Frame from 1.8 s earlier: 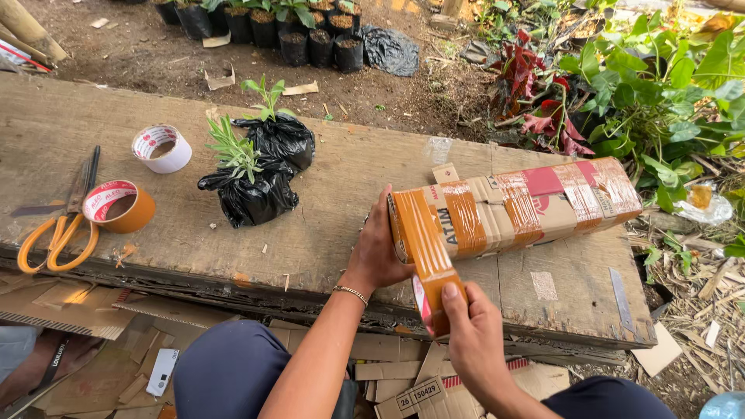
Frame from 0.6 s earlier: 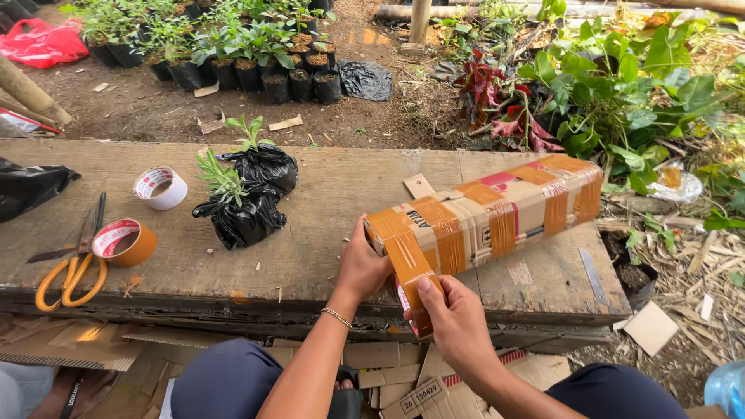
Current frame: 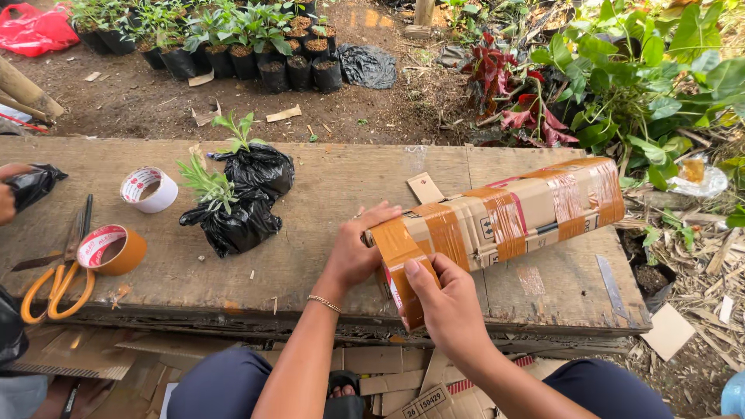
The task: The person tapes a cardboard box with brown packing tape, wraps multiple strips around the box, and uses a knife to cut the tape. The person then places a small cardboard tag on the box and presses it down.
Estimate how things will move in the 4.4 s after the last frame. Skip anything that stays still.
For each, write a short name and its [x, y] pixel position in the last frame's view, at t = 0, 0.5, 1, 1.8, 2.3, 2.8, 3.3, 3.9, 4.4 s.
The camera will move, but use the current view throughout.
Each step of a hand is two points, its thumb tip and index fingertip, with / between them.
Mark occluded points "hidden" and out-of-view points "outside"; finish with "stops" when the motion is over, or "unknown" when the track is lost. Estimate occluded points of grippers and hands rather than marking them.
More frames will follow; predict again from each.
long taped cardboard box: [498, 218] [493, 203] [481, 206] [485, 207] [477, 211] [495, 227] [500, 220] [500, 199] [492, 200]
brown packing tape roll: [412, 292] [401, 252] [390, 228] [404, 291] [405, 321] [420, 321] [417, 295] [403, 220] [399, 218]
left hand: [398, 238]/[399, 210] [387, 217]/[386, 196] [398, 293]/[351, 210] [402, 244]/[352, 189] [413, 259]/[351, 193] [427, 261]/[357, 212] [420, 235]/[355, 195] [390, 208]/[403, 198] [379, 254]/[354, 198]
right hand: [412, 263]/[404, 273] [409, 227]/[395, 232] [424, 206]/[397, 220] [414, 273]/[400, 288] [412, 301]/[400, 315] [431, 300]/[419, 312] [421, 268]/[409, 278] [407, 214]/[398, 210] [408, 212]/[400, 215]

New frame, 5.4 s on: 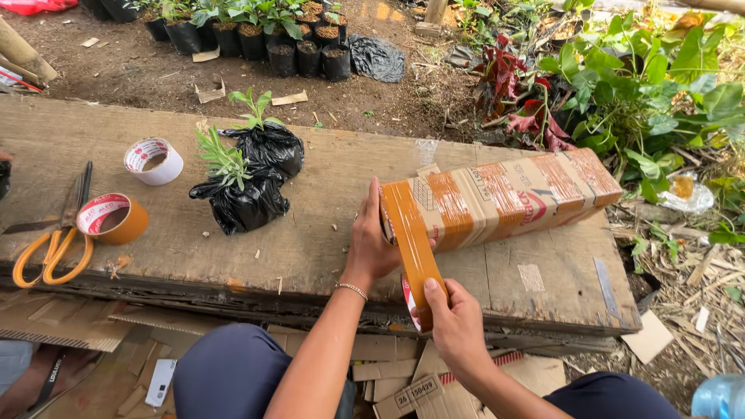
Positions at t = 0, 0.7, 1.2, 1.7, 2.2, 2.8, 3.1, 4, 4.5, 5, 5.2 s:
long taped cardboard box: [501, 199] [516, 229] [519, 222] [506, 204] [492, 198] [500, 202] [498, 198] [510, 216] [501, 202] [511, 213] [510, 217]
brown packing tape roll: [423, 301] [439, 315] [437, 285] [419, 247] [407, 234] [423, 267] [422, 297] [438, 302] [420, 243] [419, 232] [418, 235]
left hand: [428, 240]/[367, 176] [443, 247]/[383, 209] [415, 221]/[384, 182] [401, 204]/[397, 187] [412, 271]/[358, 188] [415, 246]/[369, 178] [414, 246]/[369, 179] [419, 233]/[393, 222] [397, 209]/[403, 199] [391, 211]/[393, 174] [391, 271]/[368, 193]
right hand: [429, 277]/[415, 288] [451, 287]/[437, 298] [441, 253]/[430, 265] [433, 205]/[410, 220] [426, 193]/[398, 206] [440, 244]/[416, 252] [436, 279]/[417, 286] [448, 268]/[428, 280] [438, 235]/[419, 237] [433, 227]/[412, 231] [432, 230]/[412, 237]

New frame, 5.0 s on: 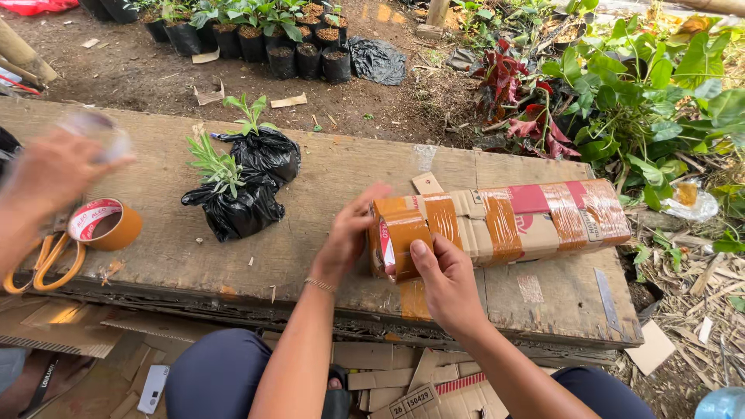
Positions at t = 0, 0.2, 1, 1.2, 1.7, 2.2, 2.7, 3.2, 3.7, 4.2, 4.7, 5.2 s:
brown packing tape roll: [404, 244] [404, 248] [415, 326] [413, 338] [408, 327] [402, 332] [405, 329] [401, 330] [408, 340] [401, 340] [408, 344] [416, 356]
thin knife blade: [607, 299] [607, 299] [607, 299] [607, 299] [607, 299] [607, 299] [607, 299] [607, 299] [616, 285] [606, 296] [470, 297] [432, 286]
left hand: [379, 221]/[383, 183] [380, 281]/[358, 201] [407, 271]/[368, 198] [416, 268]/[373, 194] [403, 259]/[386, 192] [398, 256]/[425, 231] [402, 260]/[440, 254] [389, 295]/[375, 286] [402, 307]/[411, 306] [392, 302]/[401, 309] [401, 303]/[412, 314] [404, 310]/[418, 321]
right hand: [417, 240]/[397, 243] [417, 243]/[397, 249] [419, 306]/[407, 312] [422, 317]/[411, 324] [416, 311]/[403, 323] [416, 316]/[400, 328] [423, 315]/[412, 325] [405, 324]/[398, 322] [607, 298]/[618, 294] [602, 308]/[615, 304] [479, 299]/[475, 289] [461, 288]/[438, 271]

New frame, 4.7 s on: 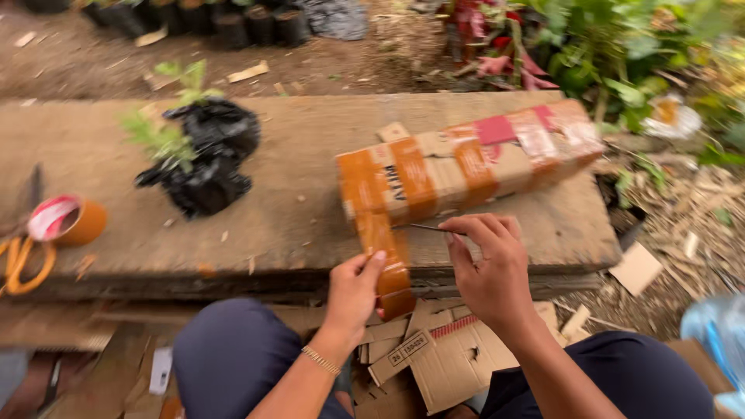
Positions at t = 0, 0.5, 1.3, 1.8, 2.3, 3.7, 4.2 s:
brown packing tape roll: [392, 291] [403, 300] [400, 301] [396, 303] [400, 302] [392, 353] [373, 301]
thin knife blade: [438, 229] [393, 223] [383, 236] [444, 245] hidden [444, 251] [444, 251]
left hand: [381, 253]/[394, 263] [384, 259]/[399, 268] [384, 258]/[399, 266] [384, 259]/[397, 274] [382, 259]/[398, 269] [393, 314]/[394, 319] [363, 268]/[369, 278]
right hand: [453, 235]/[447, 225] [433, 225]/[407, 211] [425, 245]/[396, 231] [466, 240]/[463, 233] [363, 217]/[362, 162] [392, 245]/[358, 208] [392, 246]/[362, 157]

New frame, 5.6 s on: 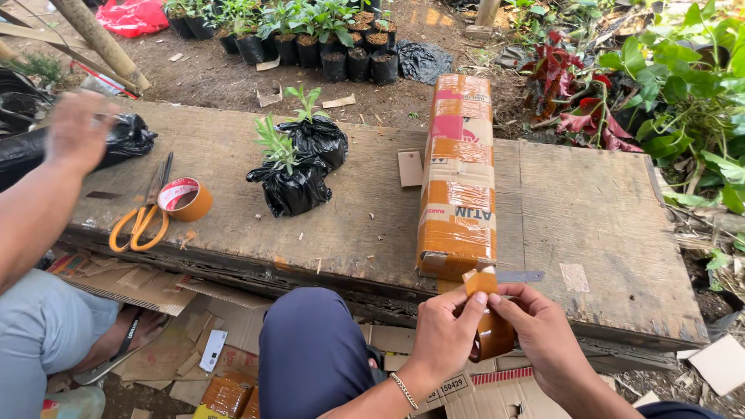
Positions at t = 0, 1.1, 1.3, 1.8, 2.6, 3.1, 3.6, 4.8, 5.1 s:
long taped cardboard box: [459, 175] [459, 180] [463, 176] [478, 177] [462, 180] [477, 186] [475, 177] [481, 182] [478, 190]
brown packing tape roll: [491, 329] [618, 269] stops
thin knife blade: [518, 277] [501, 290] [499, 292] [534, 239] [516, 250] [542, 243] [520, 227] [516, 234] [523, 242]
left hand: [484, 293]/[488, 292] [466, 278]/[480, 249] [471, 277]/[481, 242] [466, 241]/[442, 211] [440, 234]/[432, 226] [447, 252]/[432, 225] [475, 239]/[473, 226] [469, 290]/[455, 246] [488, 287]/[456, 232]
right hand: [497, 298]/[490, 293] [519, 326]/[505, 278] [526, 319]/[515, 294] [520, 250]/[514, 252] [501, 255]/[495, 259] [531, 255]/[537, 255] [515, 241]/[521, 240] [521, 251]/[526, 249] [531, 252]/[531, 253]

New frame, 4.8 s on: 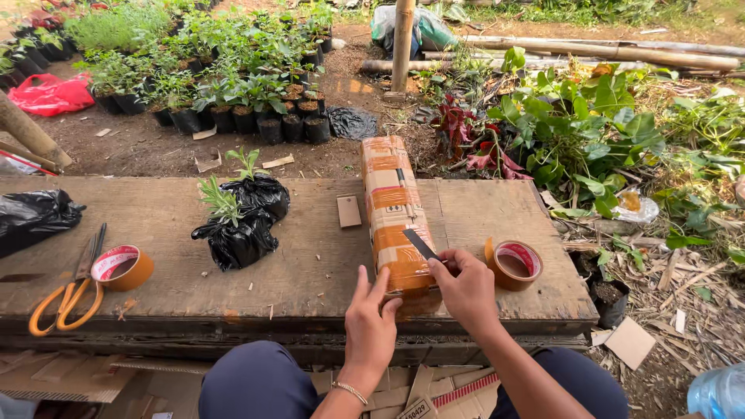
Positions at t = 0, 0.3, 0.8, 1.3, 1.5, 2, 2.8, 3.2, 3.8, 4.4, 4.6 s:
long taped cardboard box: [396, 212] [394, 219] [438, 215] [433, 217] stops
thin knife blade: [423, 247] [428, 252] [445, 265] [445, 265] [454, 268] [438, 285] [421, 276] [421, 272] [377, 258] [399, 257] [413, 258]
left hand: [397, 302]/[380, 267] [412, 297]/[380, 256] [440, 296]/[427, 257] [431, 293]/[426, 280] [427, 294]/[423, 282] [418, 296]/[414, 286] [416, 294]/[414, 291] [414, 294]/[413, 290] [349, 293]/[347, 294] [355, 292]/[353, 290] [383, 290]/[380, 282]
right hand: [433, 262]/[437, 261] [441, 262]/[442, 264] [464, 275]/[470, 271] [461, 284]/[467, 279] [462, 288]/[465, 278] [440, 309]/[439, 308] [433, 298]/[434, 302] [430, 296]/[434, 304] [382, 280]/[388, 285] [411, 277]/[417, 279] [423, 281]/[424, 284]

